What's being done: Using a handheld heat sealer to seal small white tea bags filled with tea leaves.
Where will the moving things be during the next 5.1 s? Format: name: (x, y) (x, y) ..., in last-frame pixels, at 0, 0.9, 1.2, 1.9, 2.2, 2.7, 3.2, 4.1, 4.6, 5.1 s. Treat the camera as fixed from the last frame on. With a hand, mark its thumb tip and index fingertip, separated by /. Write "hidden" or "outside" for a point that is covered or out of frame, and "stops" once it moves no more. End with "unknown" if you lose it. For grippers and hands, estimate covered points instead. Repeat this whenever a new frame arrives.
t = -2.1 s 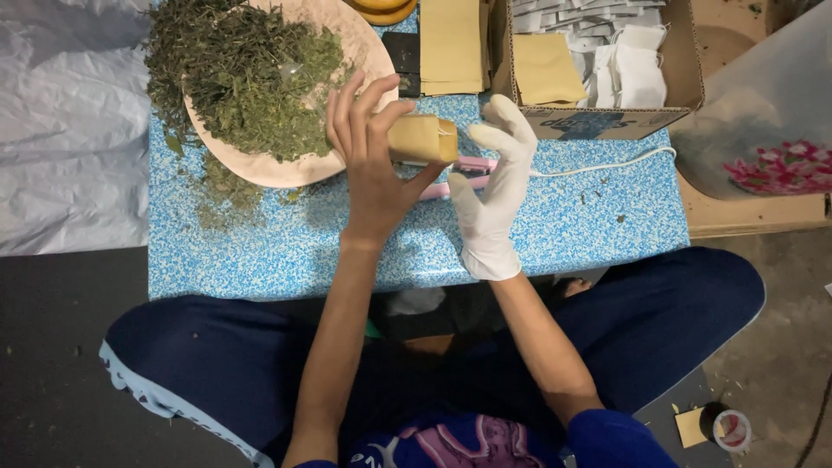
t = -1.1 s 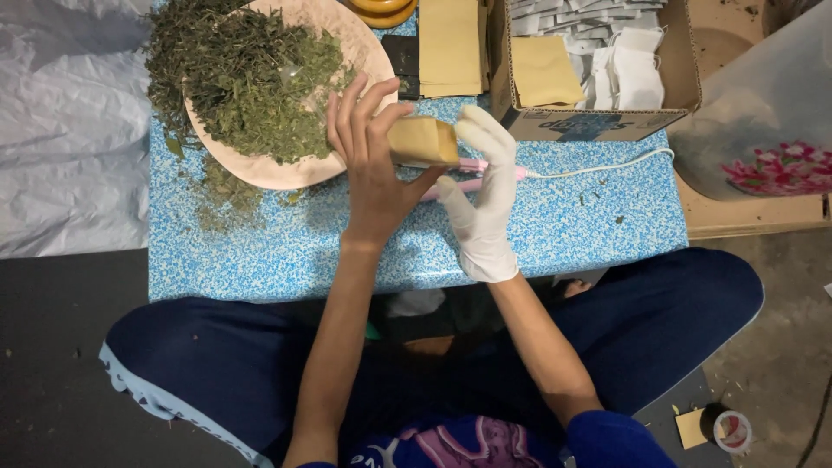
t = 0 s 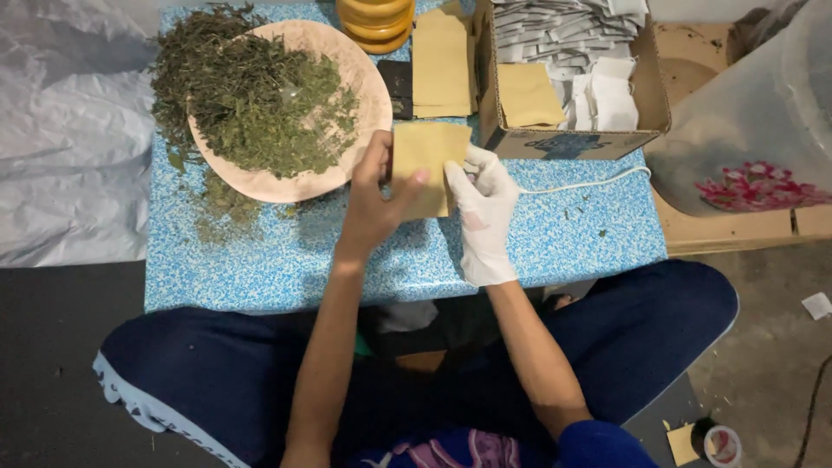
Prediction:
tan paper sachet: (428, 168) (434, 176) (420, 162) (415, 155) (415, 163) (410, 150) (392, 149) (379, 151) (390, 147) (400, 172)
pink handheld heat sealer: (453, 201) (453, 201) (453, 201) (453, 201) (453, 201) (453, 201) (453, 201) (453, 168) (471, 137) (436, 148)
left hand: (428, 166)/(415, 151) (444, 181)/(425, 178) (426, 157)/(412, 159) (395, 142)/(393, 153) (410, 159)/(403, 157) (422, 161)/(404, 167) (381, 148)/(379, 138) (355, 136)/(366, 147) (364, 134)/(373, 147) (382, 147)/(389, 160)
right hand: (448, 166)/(458, 150) (456, 164)/(460, 167) (423, 179)/(429, 170) (449, 167)/(444, 167) (457, 166)/(444, 172) (465, 155)/(445, 162) (425, 185)/(423, 143) (412, 188)/(429, 144) (453, 143)/(464, 109) (396, 168)/(422, 136)

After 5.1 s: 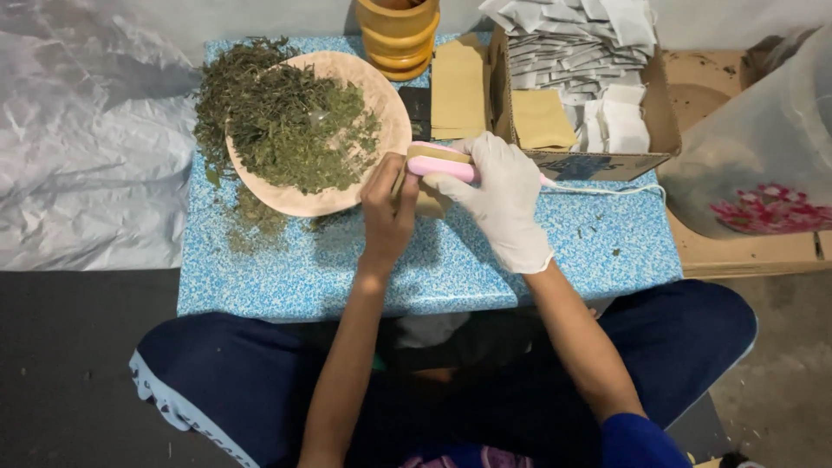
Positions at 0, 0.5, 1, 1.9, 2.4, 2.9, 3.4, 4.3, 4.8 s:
tan paper sachet: (430, 190) (432, 193) (428, 211) (430, 199) (432, 202) (431, 200) (436, 193) (445, 200) (446, 201)
pink handheld heat sealer: (465, 168) (471, 165) (458, 181) (463, 175) (468, 173) (466, 174) (479, 168) stops
left hand: (415, 166)/(421, 179) (420, 169)/(427, 183) (414, 181)/(438, 182) (418, 176)/(434, 175) (422, 179)/(437, 178) (421, 174)/(438, 174) (420, 180)/(425, 155) (446, 182)/(449, 183) (445, 181)/(446, 192)
right hand: (426, 186)/(452, 157) (428, 183)/(454, 157) (416, 199)/(441, 175) (425, 189)/(455, 136) (428, 185)/(463, 135) (418, 185)/(456, 153) (430, 179)/(474, 163) (432, 186)/(476, 162) (436, 183)/(478, 139)

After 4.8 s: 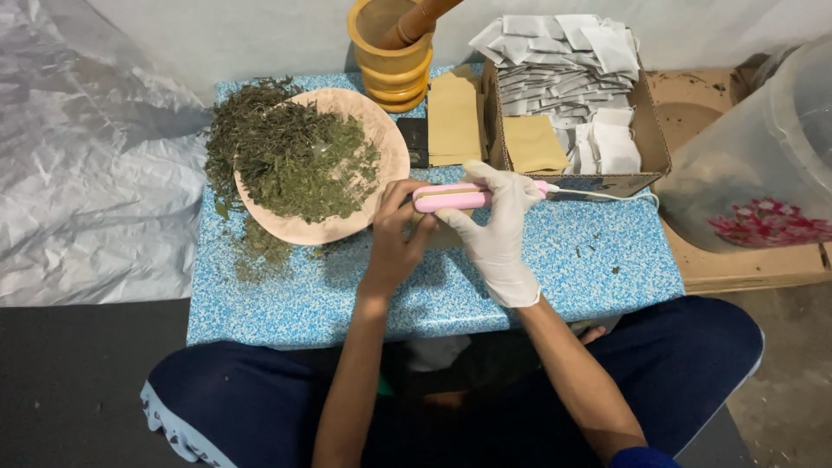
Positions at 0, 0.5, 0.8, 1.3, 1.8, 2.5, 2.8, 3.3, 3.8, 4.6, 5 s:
tan paper sachet: (442, 227) (442, 224) (441, 223) (440, 222) (440, 219) (440, 217) (439, 217) (438, 214) (436, 211) (429, 208) (428, 208)
pink handheld heat sealer: (476, 195) (479, 193) (482, 193) (487, 192) (492, 190) (498, 186) (502, 186) (507, 184) (512, 181) (516, 178) (518, 177)
left hand: (439, 209)/(441, 219) (437, 206)/(443, 215) (439, 206)/(446, 215) (440, 208)/(436, 220) (438, 205)/(435, 218) (436, 203)/(435, 217) (435, 203)/(437, 210) (433, 202)/(432, 214) (430, 201)/(430, 215) (420, 199)/(428, 204) (416, 198)/(428, 200)
right hand: (431, 211)/(469, 168) (435, 212)/(475, 170) (440, 209)/(477, 178) (444, 210)/(488, 188) (448, 203)/(493, 190) (458, 194)/(503, 192) (463, 193)/(504, 193) (467, 192)/(512, 194) (468, 187)/(517, 191) (472, 183)/(522, 192) (480, 182)/(525, 190)

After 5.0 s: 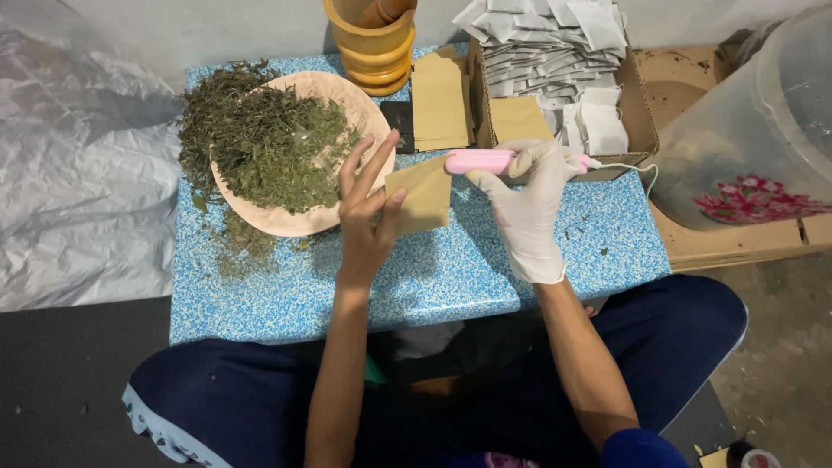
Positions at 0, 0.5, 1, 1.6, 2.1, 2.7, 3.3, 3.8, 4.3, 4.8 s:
tan paper sachet: (419, 196) (390, 173) (414, 193) (430, 216) (420, 194) (427, 207) (429, 209) (430, 223) (424, 229) (424, 230)
pink handheld heat sealer: (510, 162) (507, 163) (482, 175) (471, 183) (512, 156) (473, 180) (470, 182) (462, 192) (454, 195) (453, 196)
left hand: (406, 186)/(418, 188) (373, 176)/(392, 167) (366, 185)/(411, 176) (421, 200)/(412, 190) (403, 183)/(391, 166) (429, 198)/(415, 194) (428, 201)/(409, 194) (430, 207)/(433, 200) (419, 207)/(424, 215) (417, 207)/(423, 215)
right hand: (471, 168)/(517, 175) (471, 172)/(511, 178) (442, 191)/(479, 188) (442, 204)/(479, 198) (487, 168)/(525, 175) (436, 196)/(472, 174) (430, 201)/(469, 153) (422, 204)/(455, 175) (416, 213)/(447, 147) (410, 219)/(437, 157)

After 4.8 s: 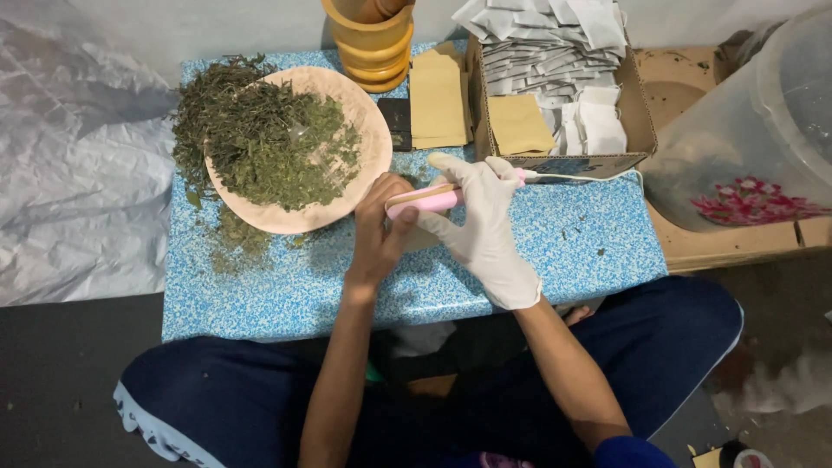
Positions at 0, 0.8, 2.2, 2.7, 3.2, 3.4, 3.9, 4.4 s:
tan paper sachet: (420, 230) (418, 232) (417, 240) (418, 238) (433, 238) (436, 239) (419, 237) (421, 228)
left hand: (414, 207)/(419, 214) (413, 203)/(418, 212) (428, 218)/(416, 219) (426, 215)/(414, 221) (430, 205)/(422, 215) (432, 203)/(430, 218) (427, 205)/(420, 212) (440, 223)/(426, 217)
right hand: (406, 218)/(434, 155) (407, 212)/(435, 149) (416, 240)/(454, 153) (414, 238)/(451, 159) (418, 225)/(458, 160) (422, 227)/(458, 165) (417, 206)/(451, 158) (419, 211)/(457, 160)

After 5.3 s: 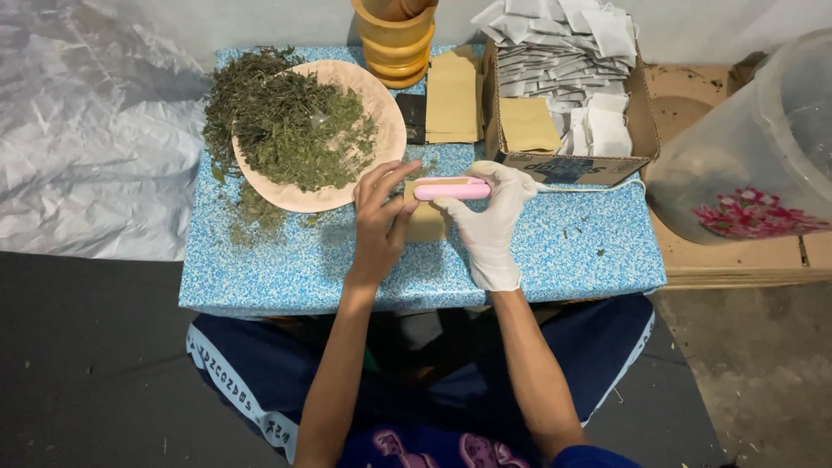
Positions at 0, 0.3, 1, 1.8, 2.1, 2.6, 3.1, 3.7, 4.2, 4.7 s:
tan paper sachet: (425, 214) (425, 213) (423, 209) (416, 206) (412, 210) (386, 202) (394, 209) (399, 214) (419, 221) (425, 219)
pink handheld heat sealer: (472, 189) (474, 188) (481, 186) (489, 183) (489, 185) (504, 179) (489, 183) (481, 183) (467, 189) (460, 189)
left hand: (420, 197)/(420, 211) (418, 196)/(415, 212) (414, 195)/(410, 214) (405, 196)/(405, 214) (399, 198)/(403, 210) (362, 199)/(376, 203) (366, 201)/(383, 200) (375, 201)/(393, 210) (407, 202)/(417, 211) (408, 201)/(423, 199)
right hand: (427, 198)/(474, 169) (430, 196)/(477, 169) (437, 191)/(489, 174) (451, 189)/(505, 179) (453, 195)/(509, 184) (469, 184)/(517, 181) (455, 196)/(506, 162) (448, 201)/(499, 157) (420, 209)/(473, 154) (415, 210)/(467, 154)

